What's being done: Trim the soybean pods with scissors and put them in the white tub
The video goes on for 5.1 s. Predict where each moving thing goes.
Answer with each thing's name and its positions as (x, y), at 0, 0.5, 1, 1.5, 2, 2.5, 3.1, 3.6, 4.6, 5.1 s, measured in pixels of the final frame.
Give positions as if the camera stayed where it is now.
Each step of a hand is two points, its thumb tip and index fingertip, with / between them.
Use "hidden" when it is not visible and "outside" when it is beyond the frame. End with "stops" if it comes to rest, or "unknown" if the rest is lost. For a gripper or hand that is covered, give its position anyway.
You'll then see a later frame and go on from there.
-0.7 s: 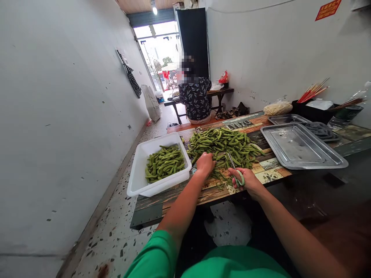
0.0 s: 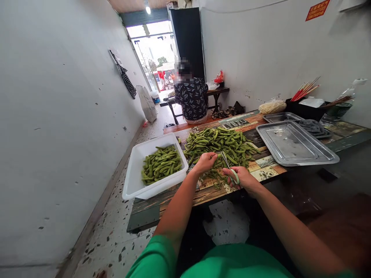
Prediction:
green soybean pod: hidden hidden hidden hidden hidden (216, 152) (217, 156) (217, 153) (227, 217) (232, 227)
left hand: (219, 155)/(217, 163) (224, 158)/(222, 162) (220, 153)/(215, 155) (190, 141)/(188, 141) (217, 155)/(220, 156) (217, 155)/(214, 155) (222, 157)/(219, 159) (219, 152)/(215, 154) (208, 154)/(213, 153) (228, 223)/(227, 221)
right hand: (222, 169)/(225, 176) (222, 169)/(229, 177) (221, 167)/(223, 174) (229, 164)/(230, 172) (228, 167)/(229, 174) (220, 169)/(224, 176) (221, 168)/(228, 175) (219, 165)/(223, 172) (220, 165)/(224, 171) (228, 167)/(229, 172)

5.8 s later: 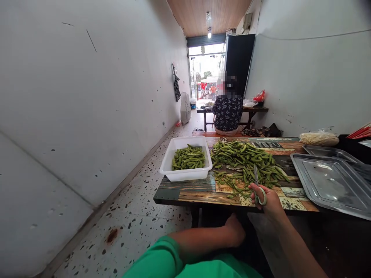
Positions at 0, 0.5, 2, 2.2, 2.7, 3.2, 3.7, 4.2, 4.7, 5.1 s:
scissors with pale green handles: (259, 188) (266, 188) (261, 189) (258, 190) (251, 181) (252, 182) (252, 181) (259, 188) (251, 184) (250, 183)
left hand: (237, 243)/(238, 240) (202, 149)/(196, 149) (235, 165)/(235, 166) (242, 165)/(243, 168) (247, 172)/(246, 173) (245, 166)/(242, 168) (244, 165)/(240, 167) (240, 172)/(244, 172) (244, 170)/(244, 169) (245, 171)/(244, 171)
right hand: (250, 183)/(250, 189) (257, 183)/(256, 189) (252, 185)/(253, 191) (248, 186)/(250, 190) (241, 178)/(247, 187) (243, 177)/(245, 186) (243, 177)/(247, 187) (251, 182)/(250, 189) (242, 180)/(245, 188) (241, 179)/(247, 189)

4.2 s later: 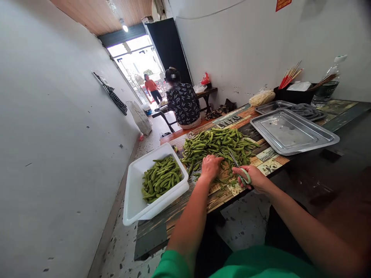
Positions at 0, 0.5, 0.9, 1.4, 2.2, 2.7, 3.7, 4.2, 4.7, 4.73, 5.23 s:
scissors with pale green handles: (241, 170) (233, 170) (231, 169) (231, 170) (236, 166) (236, 171) (233, 172) (232, 172) (232, 169) stops
green soybean pod: hidden (220, 158) (220, 159) (216, 158) (207, 156) hidden hidden hidden hidden hidden hidden
green soybean pod: hidden hidden hidden hidden hidden hidden (221, 162) (219, 160) (215, 158) (214, 158) (217, 161)
left hand: (219, 161)/(222, 159) (221, 158)/(220, 157) (222, 159)/(221, 159) (219, 153)/(215, 158) (207, 151)/(205, 155) (211, 164)/(214, 163) (222, 161)/(221, 165) (224, 162)/(223, 164) (219, 158)/(217, 159) (219, 157)/(216, 159) (220, 161)/(214, 160)
right hand: (231, 169)/(234, 174) (223, 171)/(230, 176) (222, 170)/(232, 177) (220, 168)/(227, 176) (225, 164)/(230, 172) (225, 169)/(231, 176) (221, 174)/(229, 179) (224, 175)/(231, 180) (222, 172)/(229, 176) stops

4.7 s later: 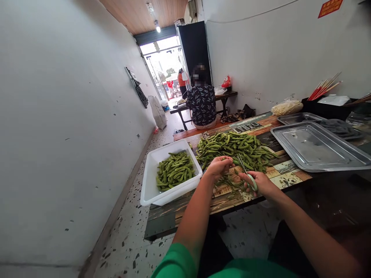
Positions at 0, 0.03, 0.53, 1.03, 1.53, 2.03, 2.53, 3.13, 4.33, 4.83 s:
scissors with pale green handles: (248, 175) (248, 176) (247, 174) (251, 174) (248, 176) (250, 175) (250, 177) (253, 181) (250, 174) (249, 177)
left hand: (236, 161)/(232, 163) (236, 161)/(232, 162) (236, 164)/(230, 163) (226, 159)/(224, 160) (233, 162)/(232, 166) (239, 173)/(232, 173) (239, 166)/(238, 168) (241, 172)/(239, 174) (241, 162)/(234, 162) (239, 165)/(236, 165)
right hand: (237, 176)/(243, 181) (236, 176)/(242, 181) (236, 174)/(241, 180) (240, 170)/(244, 177) (238, 175)/(242, 180) (240, 169)/(242, 176) (240, 177)/(248, 185) (244, 183)/(255, 187) (239, 174)/(244, 180) (239, 176)/(249, 184)

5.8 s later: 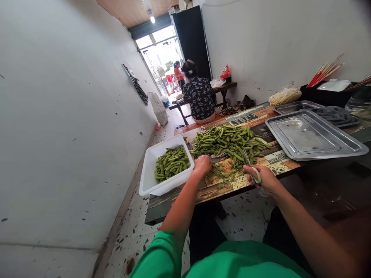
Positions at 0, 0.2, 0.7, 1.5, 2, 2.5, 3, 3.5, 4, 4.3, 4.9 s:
scissors with pale green handles: (252, 169) (244, 172) (239, 168) (236, 168) (235, 166) (253, 165) (259, 168) (241, 165) (240, 166) stops
green soybean pod: hidden (220, 158) (228, 157) (223, 154) (225, 157) hidden hidden hidden hidden hidden hidden
left hand: (210, 166)/(210, 165) (221, 160)/(220, 158) (230, 159)/(228, 160) (225, 154)/(219, 154) (229, 157)/(223, 158) (224, 157)/(222, 156) (237, 156)/(237, 155) (228, 151)/(230, 155) (232, 158)/(231, 160) (232, 157)/(231, 159) (228, 152)/(223, 154)
right hand: (242, 167)/(245, 173) (234, 171)/(239, 176) (230, 169)/(237, 176) (225, 168)/(231, 174) (224, 165)/(230, 172) (243, 161)/(244, 168) (249, 164)/(250, 172) (230, 165)/(236, 171) (229, 167)/(238, 171) (230, 165)/(241, 171) (226, 162)/(232, 169)

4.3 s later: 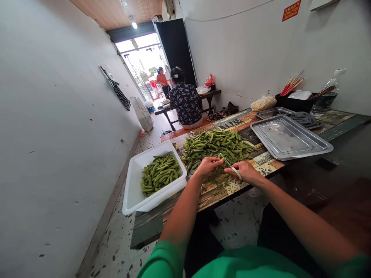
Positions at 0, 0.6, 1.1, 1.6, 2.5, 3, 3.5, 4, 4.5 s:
scissors with pale green handles: (233, 168) (231, 168) (232, 167) (242, 168) (232, 170) (232, 169) (229, 169) (231, 169) (241, 169)
green soybean pod: hidden hidden hidden hidden (220, 160) (217, 161) (217, 159) (211, 157) hidden
left hand: (224, 161)/(223, 163) (220, 156)/(215, 158) (217, 154)/(214, 155) (220, 159)/(217, 159) (222, 161)/(219, 165) (220, 161)/(216, 164) (218, 159)/(214, 160) (215, 154)/(210, 157) (196, 152)/(195, 147)
right hand: (223, 170)/(233, 175) (219, 166)/(225, 174) (223, 166)/(231, 173) (232, 166)/(234, 173) (222, 170)/(231, 176) (223, 171)/(232, 176) (219, 168)/(225, 175) (222, 168)/(229, 175) (232, 166)/(234, 173)

